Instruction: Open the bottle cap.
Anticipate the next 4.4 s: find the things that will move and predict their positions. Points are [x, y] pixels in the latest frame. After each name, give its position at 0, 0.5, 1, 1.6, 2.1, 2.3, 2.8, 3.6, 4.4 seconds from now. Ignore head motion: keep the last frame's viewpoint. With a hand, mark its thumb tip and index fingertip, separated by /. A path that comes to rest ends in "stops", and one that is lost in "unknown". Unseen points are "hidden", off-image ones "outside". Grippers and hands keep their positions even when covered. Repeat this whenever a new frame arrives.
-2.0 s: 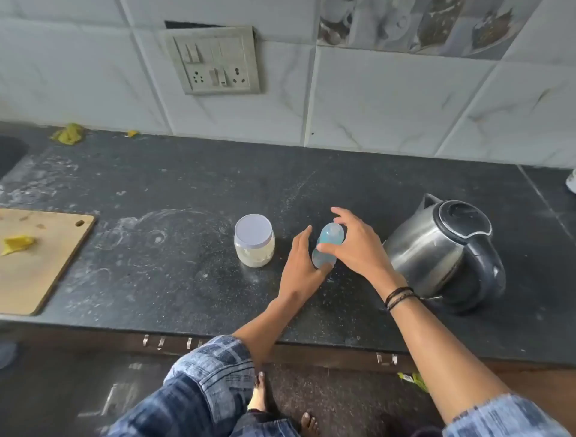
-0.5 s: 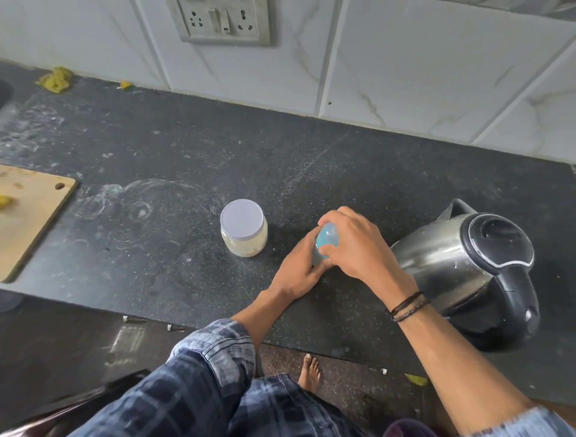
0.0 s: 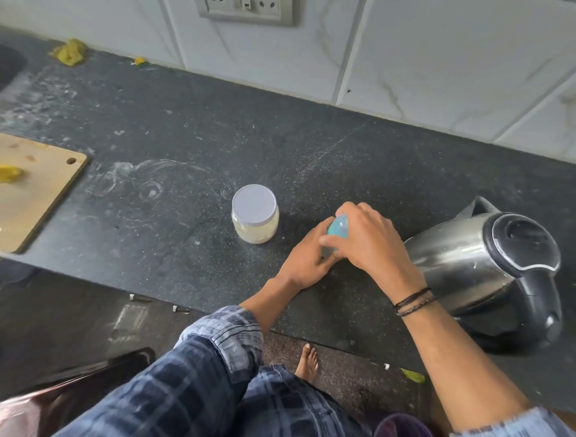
right hand: [322, 241]/[339, 215] [326, 233]/[342, 215] [326, 235]/[343, 215] [334, 239]/[337, 219] [338, 243]/[335, 224] [340, 249]/[331, 225] [329, 237]/[337, 215] [331, 237]/[338, 217] [331, 233]/[338, 214]

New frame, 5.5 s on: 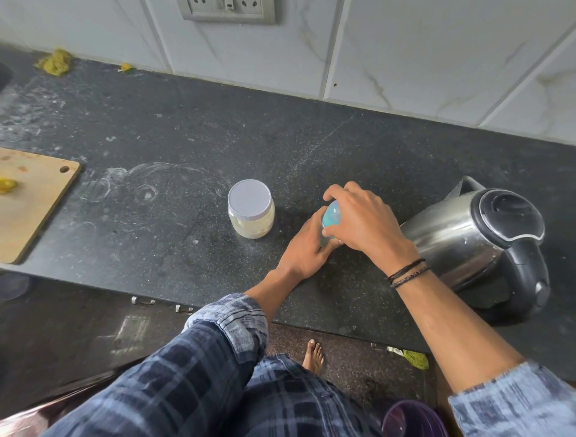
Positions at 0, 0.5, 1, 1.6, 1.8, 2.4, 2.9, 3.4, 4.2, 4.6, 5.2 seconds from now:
teal baby bottle cap with clear dome: [332, 214] [332, 215] [332, 215] [333, 216] [334, 215] [333, 216] [335, 214] [333, 215] [333, 215] [344, 206] [364, 200]
right hand: [325, 229]/[328, 196] [326, 227]/[332, 201] [325, 227]/[328, 202] [334, 228]/[326, 205] [328, 224]/[327, 203] [329, 220]/[324, 206] [330, 224]/[327, 202] [326, 227]/[325, 204] [322, 228]/[323, 199] [337, 219]/[335, 199] [360, 215]/[358, 193]

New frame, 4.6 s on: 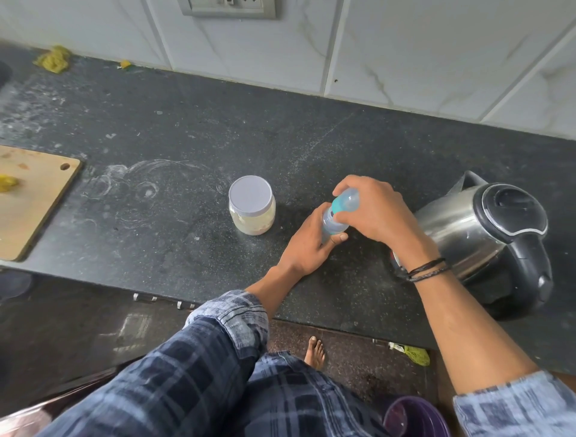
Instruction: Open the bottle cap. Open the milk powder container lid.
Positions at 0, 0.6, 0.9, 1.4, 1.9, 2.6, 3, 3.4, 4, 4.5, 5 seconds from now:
teal baby bottle cap with clear dome: [346, 202] [365, 196] [357, 206] [353, 209] [359, 210] stops
left hand: [346, 231]/[334, 207] [346, 231]/[335, 208] [343, 230]/[333, 207] [343, 231]/[333, 208] [345, 232]/[332, 205] [321, 246]/[298, 214] [268, 225]/[220, 199] [271, 224]/[237, 184] [271, 217]/[244, 177] [271, 221]/[245, 177] [268, 224]/[246, 179]
right hand: [338, 215]/[336, 195] [362, 211]/[359, 189] [358, 217]/[352, 199] [353, 222]/[348, 202] [364, 224]/[361, 197] [352, 213]/[350, 192] [282, 200]/[290, 178] [228, 208]/[256, 173] [230, 209]/[255, 174] [234, 210]/[256, 175] [243, 216]/[246, 173]

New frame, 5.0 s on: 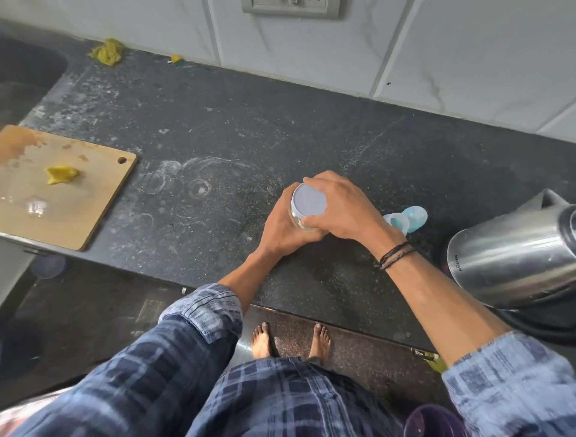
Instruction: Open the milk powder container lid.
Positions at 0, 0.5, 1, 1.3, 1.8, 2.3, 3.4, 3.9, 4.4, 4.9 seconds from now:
round lavender jar lid: [310, 200] [309, 198] [309, 198] [308, 199] [309, 199] [309, 201] [309, 199] [309, 199] [308, 199] [316, 190]
right hand: [304, 221]/[307, 178] [301, 216]/[309, 176] [306, 220]/[297, 172] [307, 218]/[297, 173] [308, 219]/[295, 172] [314, 216]/[295, 175] [301, 216]/[299, 166] [309, 219]/[297, 167] [307, 218]/[297, 170] [313, 211]/[304, 162]

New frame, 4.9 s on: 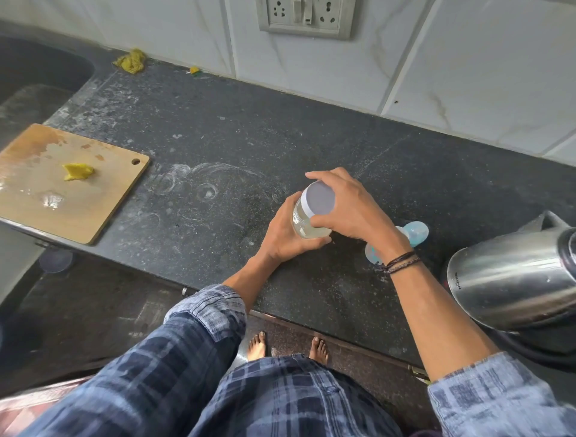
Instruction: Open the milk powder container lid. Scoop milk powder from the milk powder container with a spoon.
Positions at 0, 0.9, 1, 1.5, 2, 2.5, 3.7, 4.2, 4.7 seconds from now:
round lavender jar lid: [319, 199] [345, 251] [346, 263] [340, 267] stops
right hand: [314, 219]/[308, 172] [327, 268]/[350, 231] [329, 278]/[353, 244] [325, 282]/[351, 263] [323, 284]/[350, 258] [333, 243]/[339, 231] [317, 208]/[310, 209] [321, 205]/[323, 205] [322, 201]/[316, 201]

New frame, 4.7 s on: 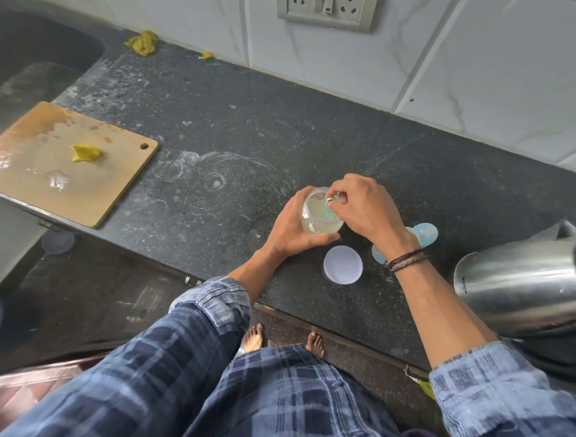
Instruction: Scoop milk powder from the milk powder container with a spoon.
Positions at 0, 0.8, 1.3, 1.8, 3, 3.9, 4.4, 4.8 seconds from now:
right hand: [333, 197]/[327, 196] [332, 200]/[325, 202] [339, 194]/[332, 196] [338, 191]/[327, 188] [332, 197]/[329, 195] [333, 203]/[329, 203] [349, 216]/[346, 215] [349, 216]/[346, 216]

